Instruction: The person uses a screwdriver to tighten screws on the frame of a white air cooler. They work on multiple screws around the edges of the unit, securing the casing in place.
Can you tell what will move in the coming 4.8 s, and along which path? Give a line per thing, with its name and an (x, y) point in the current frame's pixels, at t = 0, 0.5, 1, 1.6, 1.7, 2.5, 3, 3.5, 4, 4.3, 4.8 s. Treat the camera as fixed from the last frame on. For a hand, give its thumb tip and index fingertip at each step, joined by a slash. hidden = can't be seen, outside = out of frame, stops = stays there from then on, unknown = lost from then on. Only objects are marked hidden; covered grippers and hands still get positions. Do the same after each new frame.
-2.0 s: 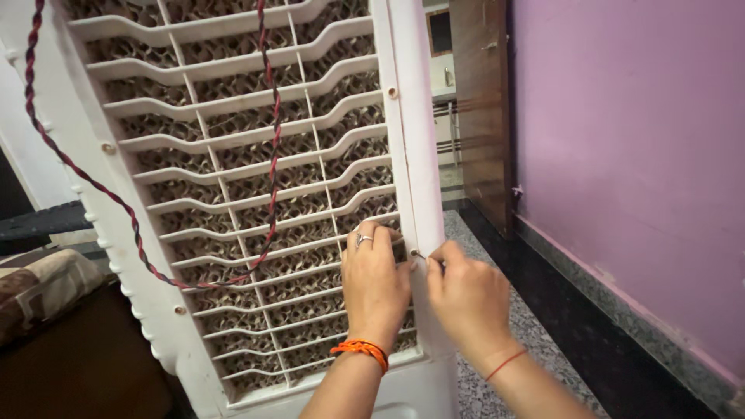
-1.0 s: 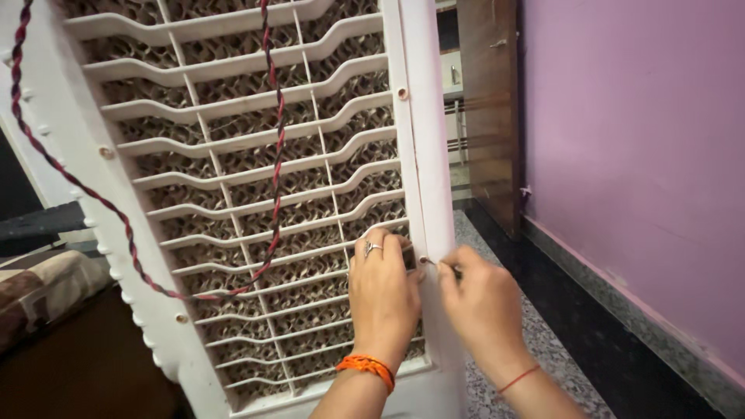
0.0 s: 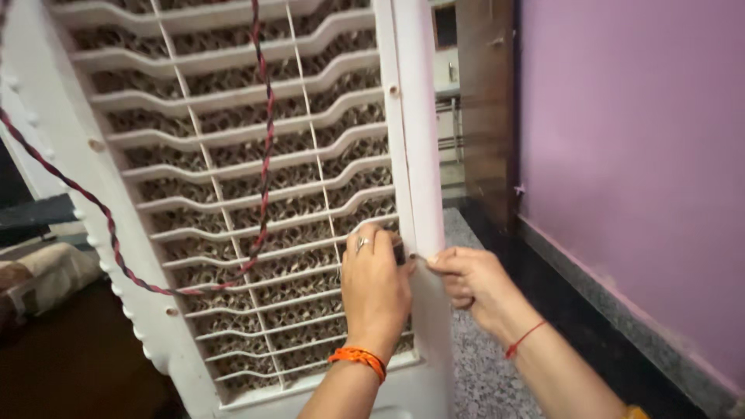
screwdriver with a dark handle: (433, 262) (438, 271) (440, 272) (421, 264) (423, 263) (441, 258) (431, 255) (421, 250) (410, 245) (411, 248) (413, 253)
right hand: (433, 259)/(439, 266) (435, 280)/(434, 272) (438, 279)/(437, 269) (428, 281)/(427, 279) (419, 283)/(420, 283) (447, 264)/(443, 253) (430, 258)/(430, 252) (419, 285)/(408, 265) (407, 237)/(412, 240) (404, 257)/(403, 244) (422, 256)/(420, 247)

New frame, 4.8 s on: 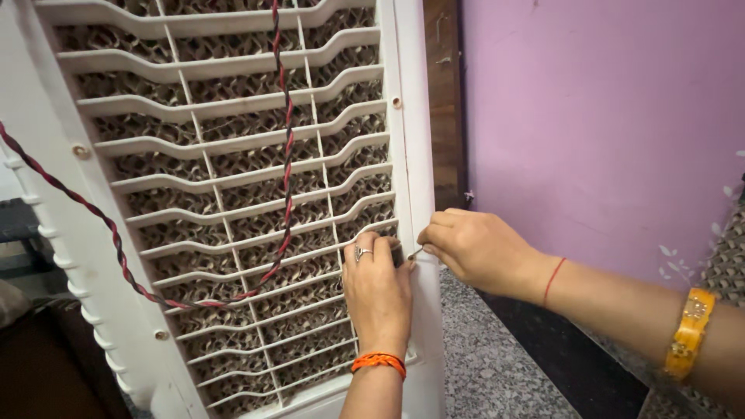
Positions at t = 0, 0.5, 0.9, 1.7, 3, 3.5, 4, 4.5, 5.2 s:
left hand: (411, 265)/(393, 245) (408, 263)/(394, 245) (406, 261)/(395, 246) (405, 263)/(395, 248) (401, 260)/(394, 246) (398, 256)/(390, 244) (399, 261)/(394, 247) (395, 259)/(390, 245) (380, 277)/(398, 235)
right hand: (430, 251)/(428, 243) (447, 258)/(433, 246) (434, 261)/(439, 254) (432, 281)/(432, 275) (422, 249)/(428, 243) (421, 249)/(414, 243) (438, 254)/(437, 246) (427, 249)/(428, 238) (409, 374)/(418, 368)

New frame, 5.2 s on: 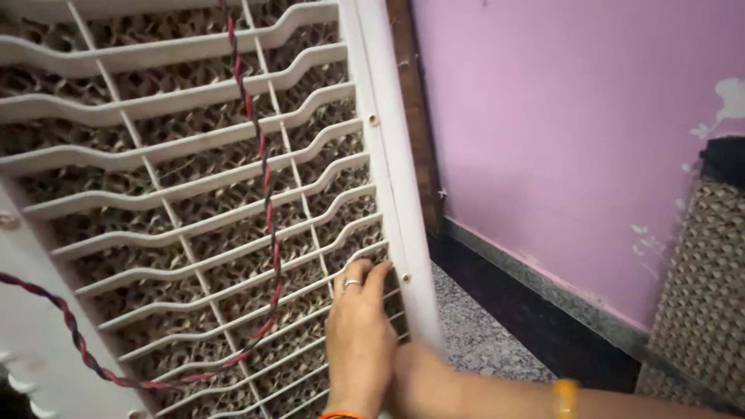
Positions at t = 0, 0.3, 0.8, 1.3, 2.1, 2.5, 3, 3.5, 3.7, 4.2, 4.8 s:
screwdriver with a dark handle: (412, 290) (419, 295) (420, 296) (421, 297) (425, 305) (414, 312) (407, 309) (404, 296) (410, 295) (408, 297) (398, 290)
left hand: (370, 310)/(385, 263) (396, 304)/(378, 274) (404, 298)/(382, 273) (405, 299)/(384, 273) (400, 287)/(408, 298) (396, 283)/(402, 296) (375, 294)/(381, 286) (381, 299)/(382, 276) (383, 297)/(382, 276) (378, 296)/(381, 279) (383, 293)/(381, 283)
right hand: (408, 408)/(416, 399) (420, 295)/(418, 290) (421, 298)/(421, 296) (418, 298)/(421, 296) (416, 315)/(421, 301) (418, 293)/(416, 319) (405, 299)/(408, 307) (410, 293)/(400, 308) (409, 292)/(411, 308) (405, 292)/(405, 301) (401, 289)/(389, 300)

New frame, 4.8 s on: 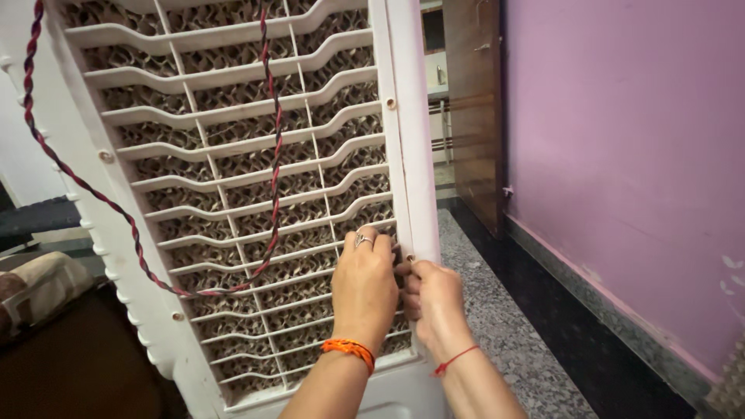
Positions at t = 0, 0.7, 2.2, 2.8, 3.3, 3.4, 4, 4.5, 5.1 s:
screwdriver with a dark handle: (413, 264) (412, 267) (430, 284) outside outside (468, 388) (445, 122) outside outside
left hand: (387, 260)/(387, 251) (385, 267)/(388, 253) (398, 301)/(406, 281) outside outside (429, 382)/(434, 374) (349, 147)/(356, 144) outside outside
right hand: (416, 264)/(403, 272) (419, 264)/(409, 268) (425, 293)/(417, 285) outside outside (486, 384)/(481, 385) (452, 127)/(445, 113) outside outside

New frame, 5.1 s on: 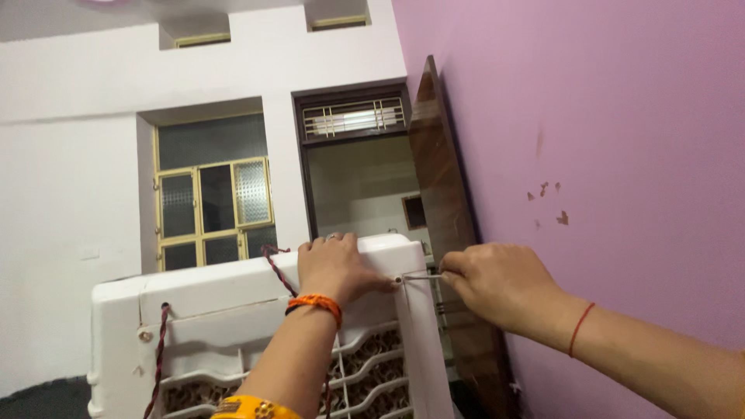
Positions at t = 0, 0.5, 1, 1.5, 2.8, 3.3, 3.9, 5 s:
screwdriver with a dark handle: (440, 276) (436, 284) (444, 284) (435, 290) (436, 293) (431, 293) (431, 313) (434, 289)
left hand: (396, 293)/(352, 247) (393, 299)/(350, 246) (391, 300)/(344, 242) (395, 301)/(353, 234) (433, 263)/(369, 238) (430, 266)/(370, 251) (430, 267)/(375, 233) (439, 257)/(379, 231)
right hand: (448, 278)/(447, 268) (448, 289)/(448, 284) (451, 292)/(457, 290) (458, 300)/(456, 296) (443, 294)/(459, 305) (435, 291)/(455, 298) (451, 334)/(446, 330) (440, 297)/(453, 302)

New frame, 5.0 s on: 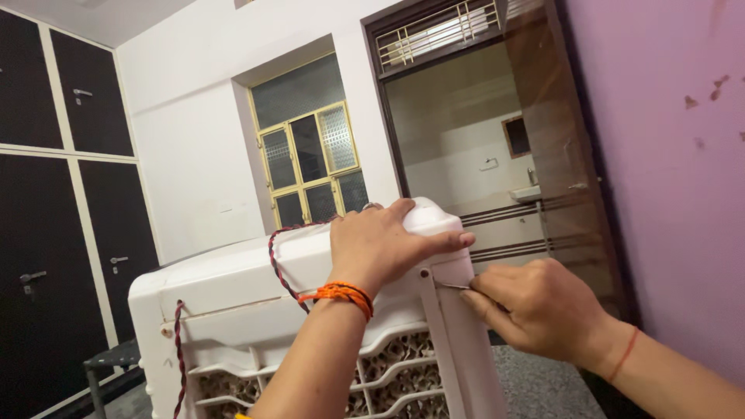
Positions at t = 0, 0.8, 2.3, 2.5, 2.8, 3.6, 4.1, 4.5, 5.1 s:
screwdriver with a dark handle: (464, 287) (459, 289) (431, 249) (441, 236) (454, 234) (438, 251) (426, 266) (426, 264) (426, 259)
left hand: (470, 247)/(405, 208) (470, 247)/(411, 210) (428, 234)/(403, 228) (429, 238)/(399, 220) (397, 258)/(400, 250) (448, 316)/(397, 276) (451, 310)/(391, 279) (450, 314)/(390, 272) (357, 258)/(343, 253)
right hand: (472, 299)/(491, 303) (468, 291)/(494, 299) (429, 228)/(443, 227) (446, 236)/(458, 224) (450, 246)/(466, 217) (446, 238)/(463, 235) (423, 247)/(442, 243) (403, 255)/(402, 250) (385, 233)/(390, 226)

